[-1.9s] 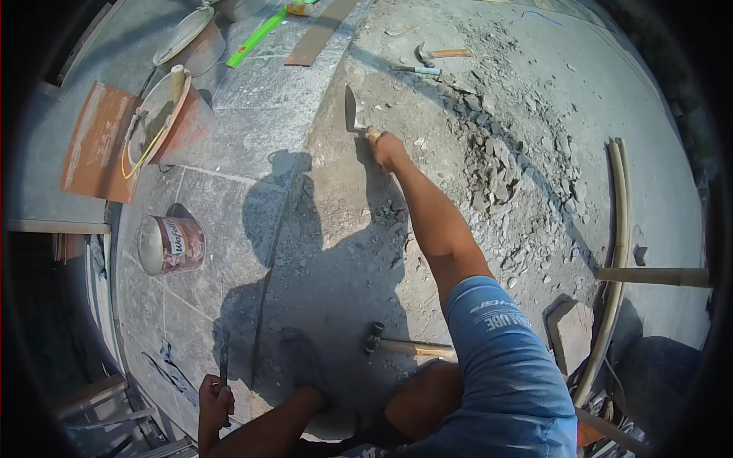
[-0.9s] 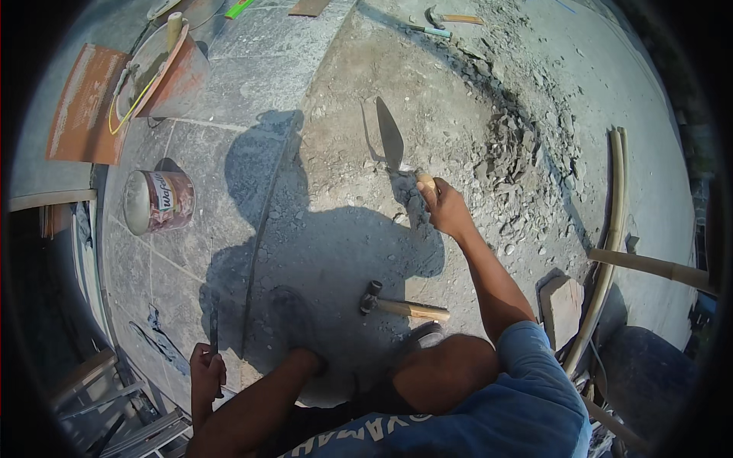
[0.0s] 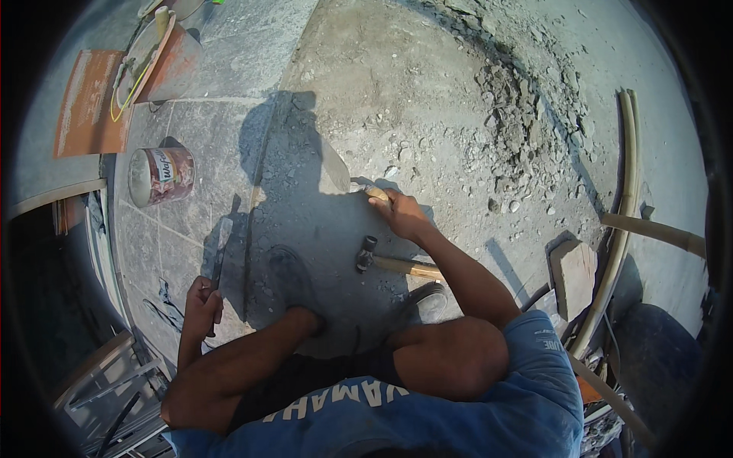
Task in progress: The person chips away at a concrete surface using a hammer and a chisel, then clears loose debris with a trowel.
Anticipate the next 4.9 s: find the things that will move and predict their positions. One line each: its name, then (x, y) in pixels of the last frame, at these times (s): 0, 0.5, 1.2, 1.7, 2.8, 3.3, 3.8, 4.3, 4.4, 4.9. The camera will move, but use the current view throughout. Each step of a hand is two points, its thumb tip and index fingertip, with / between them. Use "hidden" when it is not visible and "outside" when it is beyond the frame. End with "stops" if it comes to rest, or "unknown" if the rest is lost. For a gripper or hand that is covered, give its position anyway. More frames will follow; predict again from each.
pointed trowel with wooden handle: (341, 183) (466, 182) (480, 148) (357, 175) (319, 270) (337, 256) (368, 171) (369, 137) (322, 166) (320, 121)
steel chisel: (215, 278) (222, 269) (229, 306) (229, 287) (225, 248) (221, 240) (222, 241) (226, 238) (227, 229) (239, 147)
left hand: (218, 293)/(214, 291) (225, 290)/(220, 290) (230, 331)/(224, 331) (228, 312)/(220, 309) (228, 264)/(226, 264) (225, 256)/(222, 257) (226, 256)/(224, 256) (228, 256)/(227, 257) (231, 248)/(229, 249) (241, 168)/(234, 165)
right hand: (374, 202)/(385, 199) (482, 220)/(482, 223) (498, 182)/(500, 188) (390, 195)/(396, 191) (348, 269)/(358, 250) (368, 256)/(380, 237) (397, 187)/(410, 177) (386, 166)/(409, 181) (341, 190)/(368, 202) (341, 142)/(366, 152)

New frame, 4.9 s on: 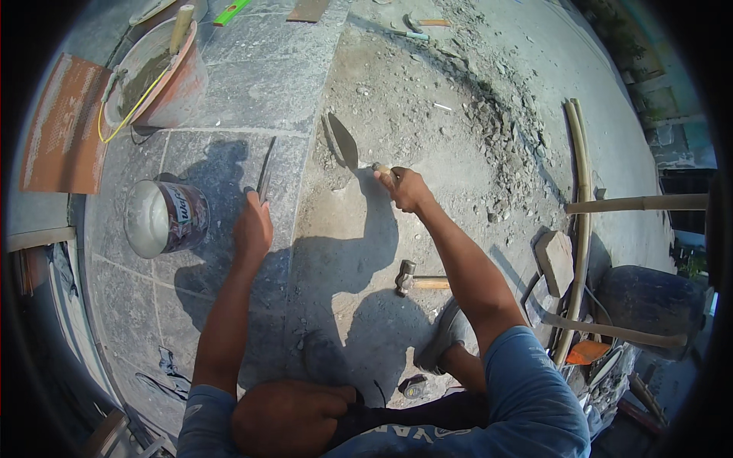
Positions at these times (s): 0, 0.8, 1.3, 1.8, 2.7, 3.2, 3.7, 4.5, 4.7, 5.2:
pointed trowel with wooden handle: (349, 155) (372, 116) (373, 141) (471, 151) (424, 127) (395, 124) (419, 126) (395, 128) (376, 132) (343, 125)
steel chisel: (265, 181) (250, 178) (249, 176) (248, 179) (254, 173) (246, 177) stops
left hand: (270, 205)/(258, 202) (256, 194)/(257, 197) stops
right hand: (378, 174)/(392, 183) (393, 133)/(408, 145) (401, 163)/(417, 168) (484, 184)/(496, 184) (445, 150)/(460, 147) (418, 150)/(434, 147) (445, 148)/(459, 147) (420, 150)/(436, 144) (406, 144)/(422, 136) (363, 152)/(367, 168)

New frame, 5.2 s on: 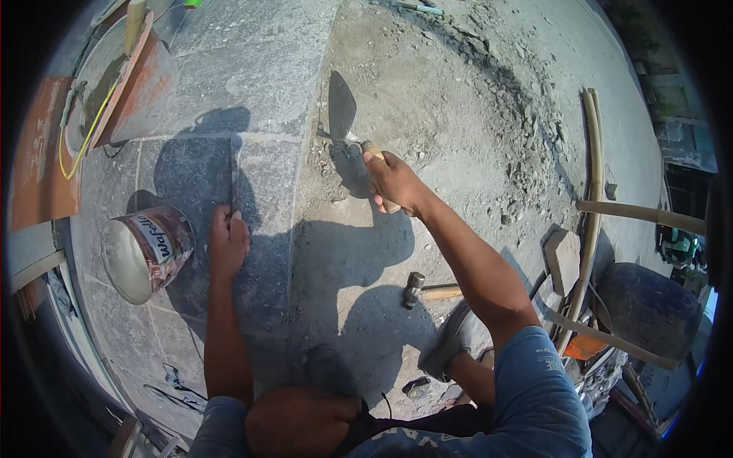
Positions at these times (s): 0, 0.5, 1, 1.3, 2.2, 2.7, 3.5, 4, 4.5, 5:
pointed trowel with wooden handle: (342, 124) (393, 84) (487, 88) (419, 99) (494, 245) (494, 252) stops
steel chisel: (234, 189) (237, 188) (235, 187) (227, 187) (283, 291) (353, 332) (404, 230) (404, 220) (400, 219) (398, 212)
ball-peen hammer with wooden handle: (434, 292) (434, 292) (434, 292) (434, 292) (434, 292) (441, 297) (515, 417) hidden hidden hidden
left hand: (239, 212)/(242, 215) (241, 211)/(243, 211) (240, 213)/(242, 212) (233, 213)/(236, 211) (284, 302)/(289, 279) (359, 335)/(355, 329) (423, 237)/(427, 233) (439, 216)/(413, 221) (432, 214)/(411, 219) (426, 213)/(412, 215)
right hand: (368, 156)/(371, 172) (416, 105)/(430, 118) (496, 110)/(501, 126) (447, 124)/(452, 137) (478, 288)/(493, 267) (445, 298)/(452, 286) (528, 374)/(519, 345) unknown

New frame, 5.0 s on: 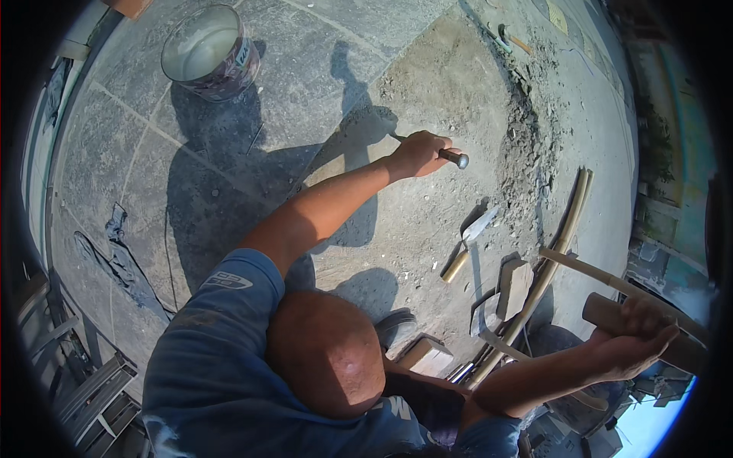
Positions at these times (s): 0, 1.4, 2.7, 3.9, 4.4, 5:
steel chisel: (429, 148) (432, 152) (416, 162) (397, 156) stops
ball-peen hammer with wooden handle: (659, 334) (473, 240) (488, 261) (620, 373) (639, 359) (638, 362)
left hand: (451, 157)/(438, 155) (457, 165)/(439, 162) (440, 178)/(424, 173) (431, 162)/(407, 164) stops
right hand: (674, 330)/(654, 323) (450, 248)/(450, 257) (460, 267)/(458, 277) (653, 340)/(621, 347) (661, 349)/(631, 338) (678, 371)/(646, 372)

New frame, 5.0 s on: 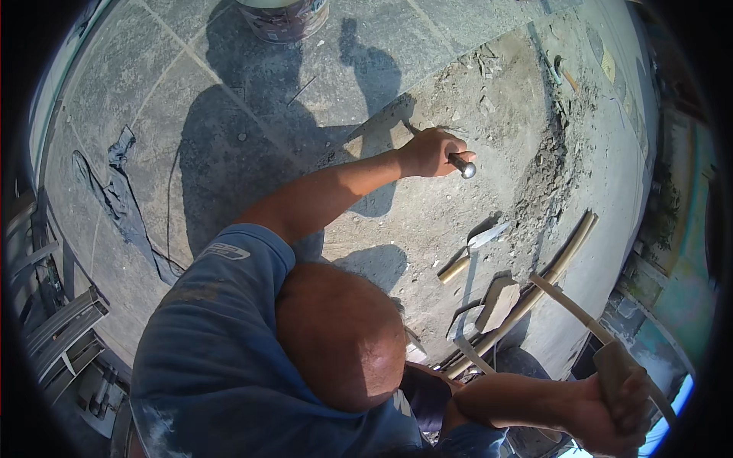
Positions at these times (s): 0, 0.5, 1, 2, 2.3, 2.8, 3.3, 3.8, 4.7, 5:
steel chisel: (439, 149) (437, 144) (437, 145) (431, 144) (440, 147) (441, 147) (437, 147) (436, 145) (412, 173) (439, 195)
ball-peen hammer with wooden handle: (622, 395) (625, 399) (630, 398) (626, 353) (472, 246) (530, 328) (542, 369) (567, 379) (457, 289) (485, 297)
left hand: (471, 161)/(445, 158) (469, 158)/(444, 156) (468, 159)/(448, 157) (462, 155)/(442, 154) (469, 159)/(448, 158) (471, 161)/(450, 157) (468, 157)/(449, 156) (467, 157)/(450, 156) (428, 196)/(416, 187) (454, 225)/(442, 213)
right hand: (650, 411)/(625, 406) (654, 404)/(632, 392) (650, 394)/(626, 389) (600, 323)/(583, 328) (434, 257)/(436, 272) (497, 272)/(487, 282) (542, 325)/(527, 320) (585, 368)/(561, 357) (427, 295)/(423, 305) (455, 299)/(452, 303)

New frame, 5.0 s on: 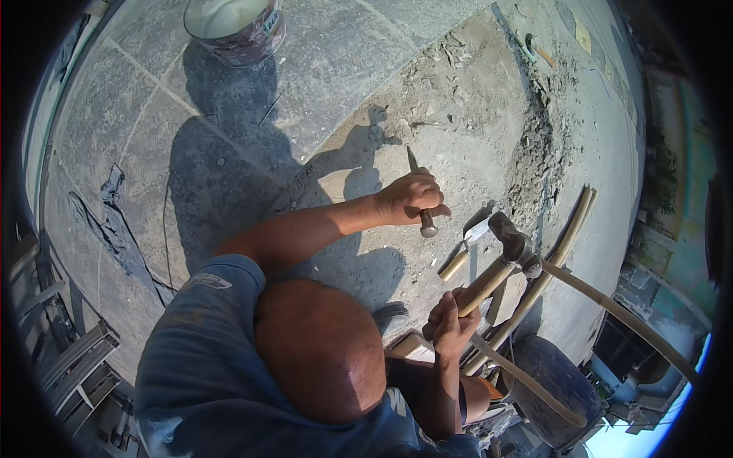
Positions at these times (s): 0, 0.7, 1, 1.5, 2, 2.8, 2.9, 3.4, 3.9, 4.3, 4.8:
steel chisel: (419, 190) (410, 151) (418, 146) (417, 142) (416, 143) (405, 142) (410, 141) (408, 143) (406, 143) (394, 158) (464, 171)
ball-peen hammer with wooden handle: (481, 287) (601, 394) (481, 251) (528, 312) (544, 343) (622, 311) (624, 385) (611, 385) (572, 373) (464, 252) (485, 277)
left hand: (440, 217)/(425, 207) (444, 160)/(421, 160) (449, 152)/(429, 154) (451, 147)/(432, 148) (448, 147)/(429, 148) (438, 146)/(415, 149) (444, 148)/(422, 149) (441, 149)/(419, 150) (437, 152)/(420, 152) (420, 169)/(402, 165) (477, 209)/(464, 193)
right hand: (449, 293)/(447, 298) (633, 441)/(633, 407) (440, 254)/(438, 263) (503, 275)/(488, 281) (541, 305)/(517, 302) (592, 283)/(571, 298) (639, 357)/(610, 359) (613, 342)/(588, 341) (565, 315)/(543, 319) (432, 264)/(433, 283) (453, 279)/(449, 288)

